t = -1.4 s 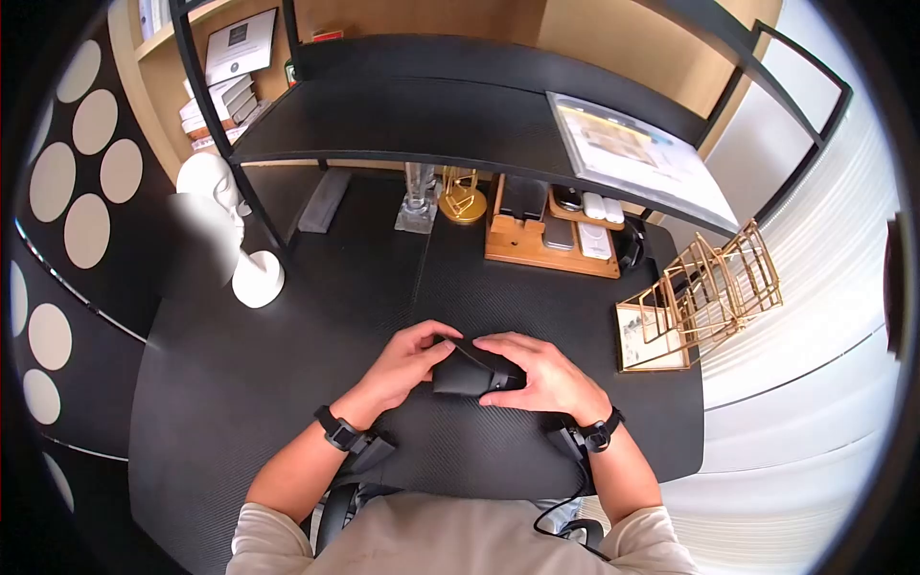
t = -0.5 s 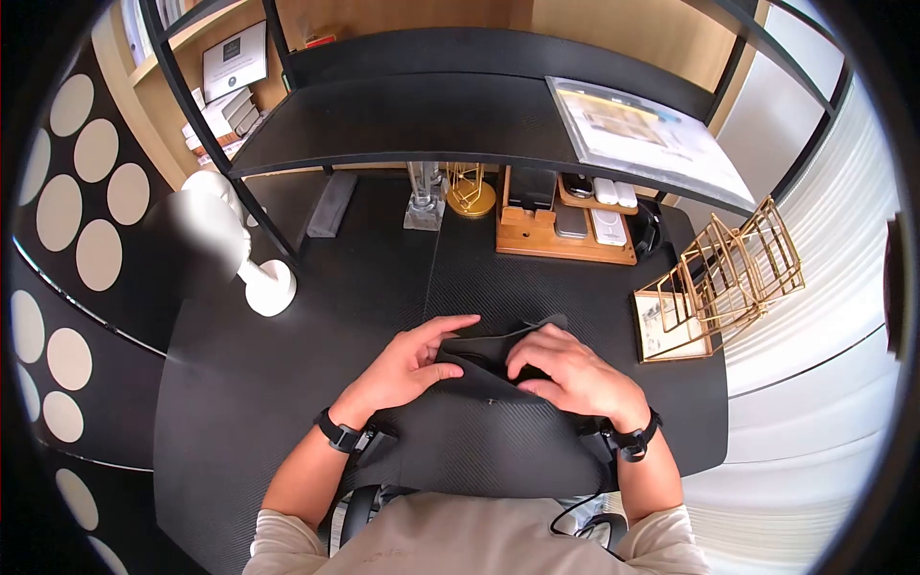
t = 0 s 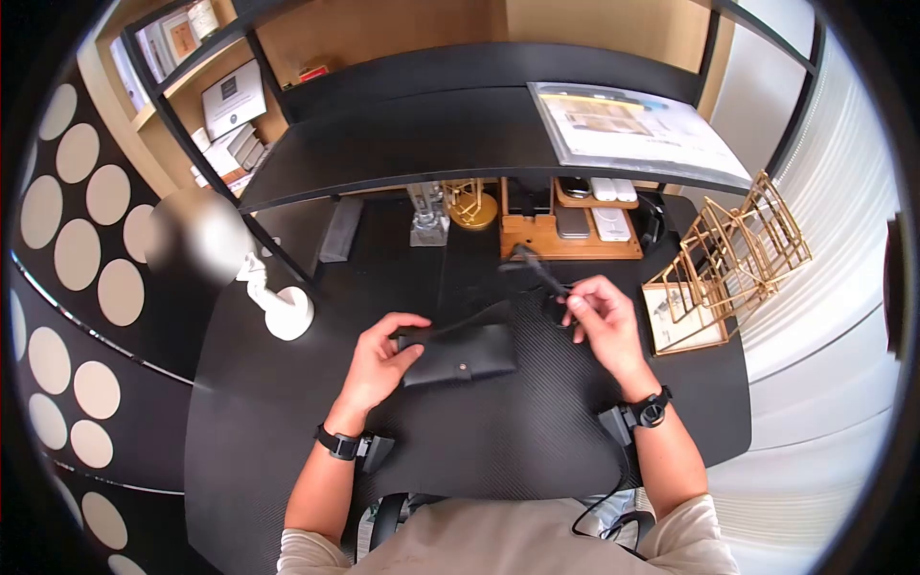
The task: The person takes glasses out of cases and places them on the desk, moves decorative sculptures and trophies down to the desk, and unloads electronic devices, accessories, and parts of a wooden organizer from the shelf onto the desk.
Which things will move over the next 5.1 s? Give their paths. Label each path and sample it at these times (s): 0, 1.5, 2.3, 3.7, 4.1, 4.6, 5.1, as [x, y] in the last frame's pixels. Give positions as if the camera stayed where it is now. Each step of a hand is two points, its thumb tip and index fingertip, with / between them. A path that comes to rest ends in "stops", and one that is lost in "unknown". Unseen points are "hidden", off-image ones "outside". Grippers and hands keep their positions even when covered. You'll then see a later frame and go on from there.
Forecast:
black leather glasses pouch: [457, 351] [286, 407] stops
thin black-framed eyeglasses: [540, 279] [338, 357] [270, 396] [271, 406] stops
grey folding glasses case: [341, 230] [341, 230] [341, 230] [499, 344] [509, 342] [511, 345] [440, 293]
dark sunglasses: hidden hidden hidden hidden hidden [514, 349] [548, 244]
left hand: [419, 354]/[425, 323] [303, 373]/[300, 389] [245, 397]/[235, 376] [458, 377]/[479, 325] [481, 359]/[478, 307] [478, 371]/[475, 306] [427, 334]/[404, 305]
right hand: [569, 300]/[569, 300] [448, 410]/[415, 402] [549, 302]/[541, 296] [527, 360]/[515, 308] [531, 364]/[518, 320] [550, 310]/[546, 297] [569, 289]/[576, 275]

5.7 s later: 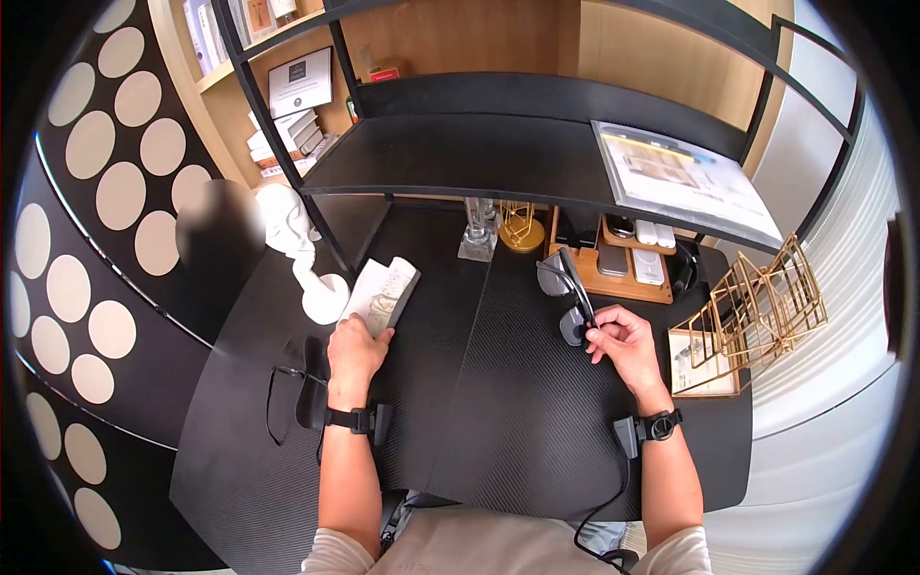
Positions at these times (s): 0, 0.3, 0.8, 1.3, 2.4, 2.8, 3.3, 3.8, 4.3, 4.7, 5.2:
dark sunglasses: [566, 295] [551, 302] [523, 338] [502, 296] [359, 293] stops
crystal trophy with slanted top: [479, 231] [479, 231] [479, 231] [479, 231] [479, 231] [484, 233] [423, 345] [393, 394] stops
crystal column trophy with faceted top: hidden hidden hidden hidden hidden hidden [495, 219] [469, 240] [440, 265] [410, 340] [405, 348]
left hand: [387, 335]/[359, 331] [380, 347]/[350, 339] [516, 342]/[515, 324] [435, 305]/[448, 282] [440, 288]/[420, 243] [487, 216]/[471, 203] [438, 354]/[419, 347] [410, 406]/[400, 401] [414, 407]/[401, 401] [411, 415]/[398, 402] [417, 419]/[396, 384]
right hand: [589, 331]/[592, 323] [582, 336]/[582, 326] [546, 362]/[545, 349] [548, 341]/[546, 333] [526, 335]/[517, 322] [566, 331]/[557, 324] [536, 340]/[529, 318] [456, 214]/[474, 200] [440, 287]/[458, 272] [419, 368]/[428, 341] [491, 298]/[502, 251]

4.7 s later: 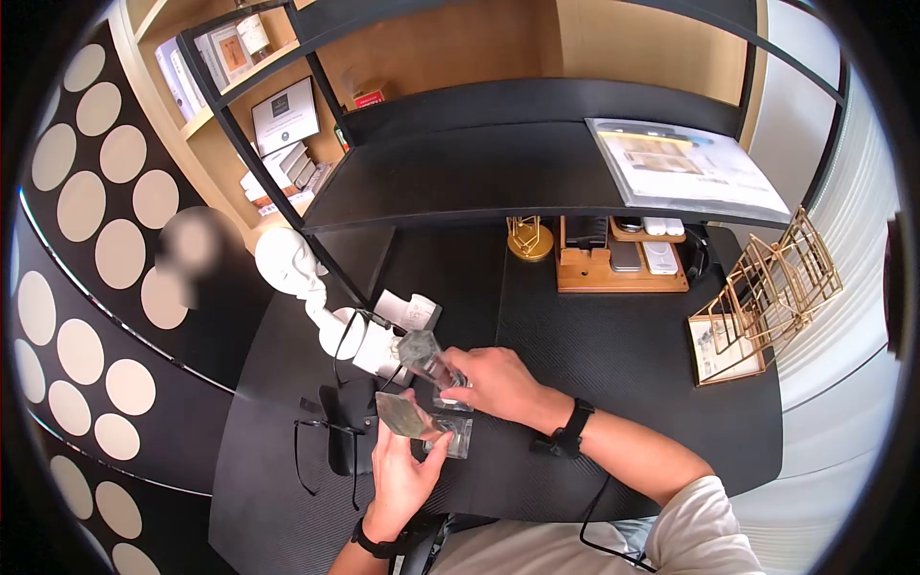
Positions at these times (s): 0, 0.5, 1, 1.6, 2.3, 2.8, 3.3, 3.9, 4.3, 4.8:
gold wire sculpture with round base: [528, 237] [528, 237] [522, 236] [447, 290] [439, 298] stops
gold Ferris wheel ornament: [763, 300] [763, 300] [763, 300] [763, 300] [763, 300] [769, 301] [793, 345] [793, 325] stops
left hand: [446, 441]/[431, 431] [452, 444]/[426, 413] [453, 452]/[430, 410] [448, 456]/[432, 417] [457, 453]/[436, 410] [583, 465]/[569, 473] [576, 345]/[580, 368] stops
right hand: [448, 394]/[453, 367] [510, 314]/[515, 266] [527, 245]/[533, 227] [461, 336]/[460, 329] [612, 364]/[613, 349] [697, 387]/[707, 391] [755, 437]/[752, 429] [780, 405]/[777, 396] [780, 441]/[775, 425] [614, 259]/[628, 244]

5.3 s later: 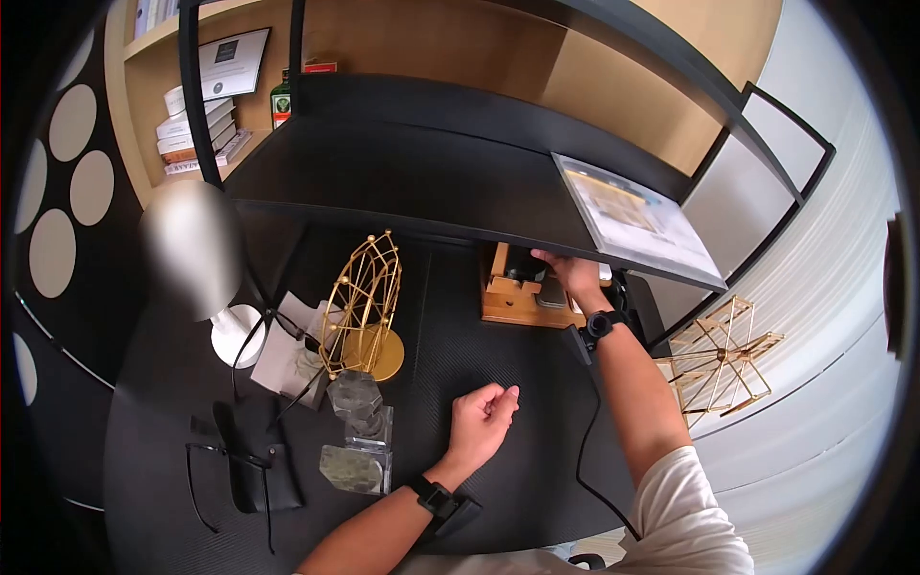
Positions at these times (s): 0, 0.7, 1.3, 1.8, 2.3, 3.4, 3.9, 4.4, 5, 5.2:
black smartphone: [525, 264] [484, 408] [460, 482] [480, 492] stops
small wooden ledge piece: [513, 289] [513, 289] [513, 289] [515, 286] [449, 379] [446, 402] [448, 404] [442, 402] hidden hidden
slotted wooden panel: hidden [520, 264] [520, 264] [520, 264] [520, 264] [446, 283] [415, 278] stops
black and silver earbud case: [562, 260] [562, 260] [562, 260] [562, 260] [562, 260] [562, 260] [562, 260] [559, 264] [498, 367] [485, 369]
left hand: [516, 390]/[511, 412] [590, 474]/[572, 471] [448, 457]/[452, 419] [447, 475]/[458, 433] [469, 445]/[468, 421] [455, 450]/[479, 402] [452, 463]/[478, 401] [448, 456]/[470, 398] [496, 375]/[484, 354] [488, 380]/[487, 361]
right hand: [534, 254]/[545, 238] [508, 404]/[515, 396] [485, 467]/[502, 473] [542, 296]/[543, 277] [482, 392]/[477, 383] [461, 263]/[469, 260] [453, 269]/[464, 263] [553, 274]/[566, 242] [497, 396]/[506, 342] [508, 369]/[502, 347]

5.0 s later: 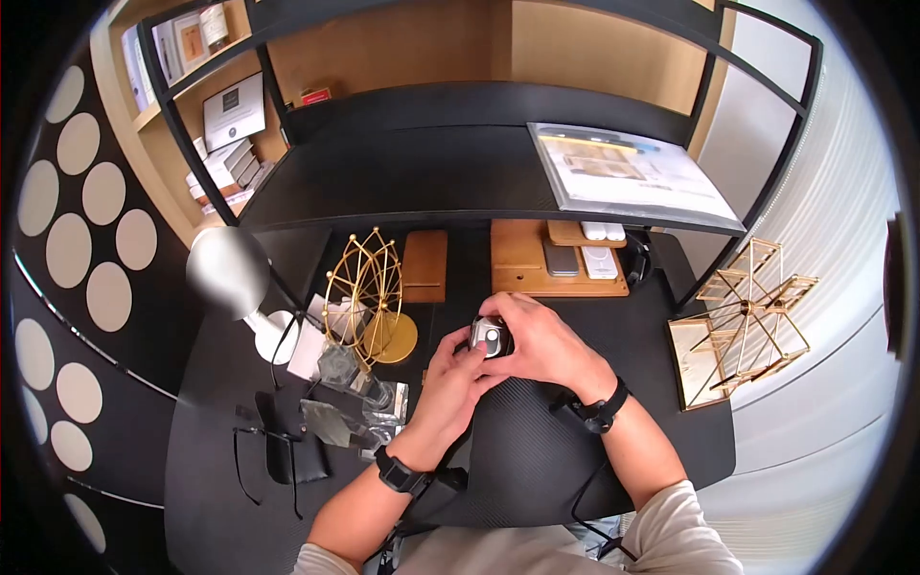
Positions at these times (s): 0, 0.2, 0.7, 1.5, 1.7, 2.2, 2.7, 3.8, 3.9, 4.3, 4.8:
black and silver earbud case: [489, 338] [481, 342] [492, 336] [452, 342] [448, 342] [438, 342] stops
small silver earbuds: hidden hidden [511, 329] [467, 343] [465, 336] stops
wide white AirPods Pro case: [594, 230] [594, 230] [594, 230] [583, 240] [580, 242] [572, 249] [483, 332] [503, 460] stops
squarish white AirPods case: [615, 231] [615, 231] [615, 231] [615, 231] [615, 231] [615, 231] [615, 231] [615, 231] [615, 231] [592, 259] [546, 308]
left hand: [484, 346]/[479, 327] [482, 352]/[481, 334] [485, 335]/[486, 313] [438, 343]/[435, 319] [441, 348]/[439, 315] [524, 362]/[520, 323] [489, 349]/[483, 329] [489, 343]/[475, 309] [487, 344]/[475, 310] [499, 334]/[491, 306] [534, 338]/[515, 298]
right hand: [483, 366]/[485, 313] [496, 339]/[490, 318] [510, 338]/[517, 325] [477, 358]/[467, 334] [541, 289]/[537, 267] [580, 257]/[574, 238] [500, 337]/[496, 314] [511, 462]/[512, 448] [509, 466]/[510, 451] [623, 261]/[615, 230] [549, 324]/[543, 304]

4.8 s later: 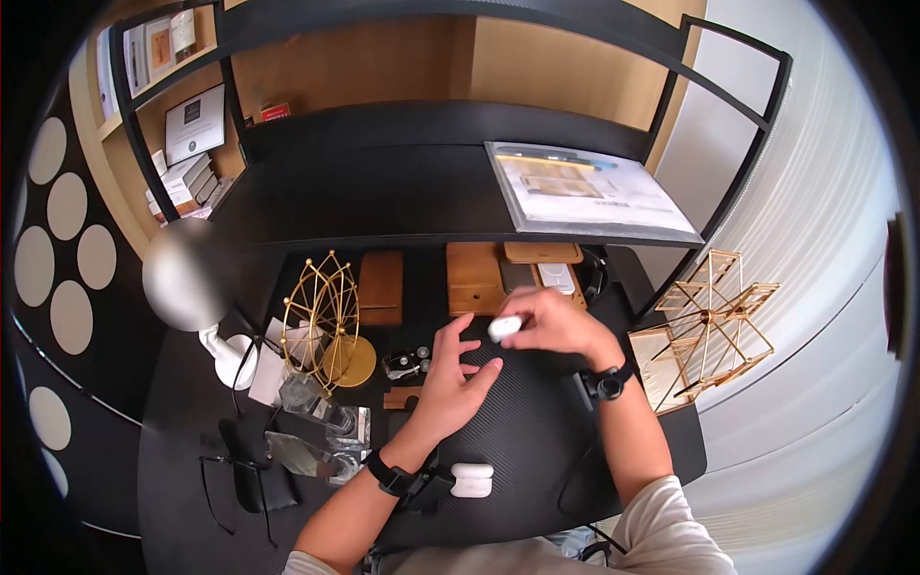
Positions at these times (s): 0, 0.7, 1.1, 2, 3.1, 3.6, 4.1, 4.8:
squarish white AirPods case: [505, 328] [477, 351] [471, 345] [476, 440] stops
white earbud: hidden hidden hidden [474, 390] hidden [457, 408] [457, 408] hidden
small metal tin base: hidden hidden hidden hidden [495, 303] [460, 349] [463, 350] [483, 366]
silver tin lid: [518, 277] [518, 277] [518, 277] [518, 277] [494, 299] [464, 343] [560, 345] [546, 403]
left hand: [495, 359]/[473, 319] [471, 355]/[467, 341] [468, 348]/[457, 341] [460, 440]/[458, 427] [483, 366]/[464, 317] [459, 348]/[453, 328] [432, 338]/[447, 313] [454, 344]/[474, 323]
right hand: [509, 343]/[501, 324] [493, 339]/[475, 317] [494, 342]/[476, 323] [477, 397]/[470, 389] [511, 318]/[528, 302] [477, 354]/[463, 330] [542, 277]/[527, 296] [485, 367]/[490, 356]

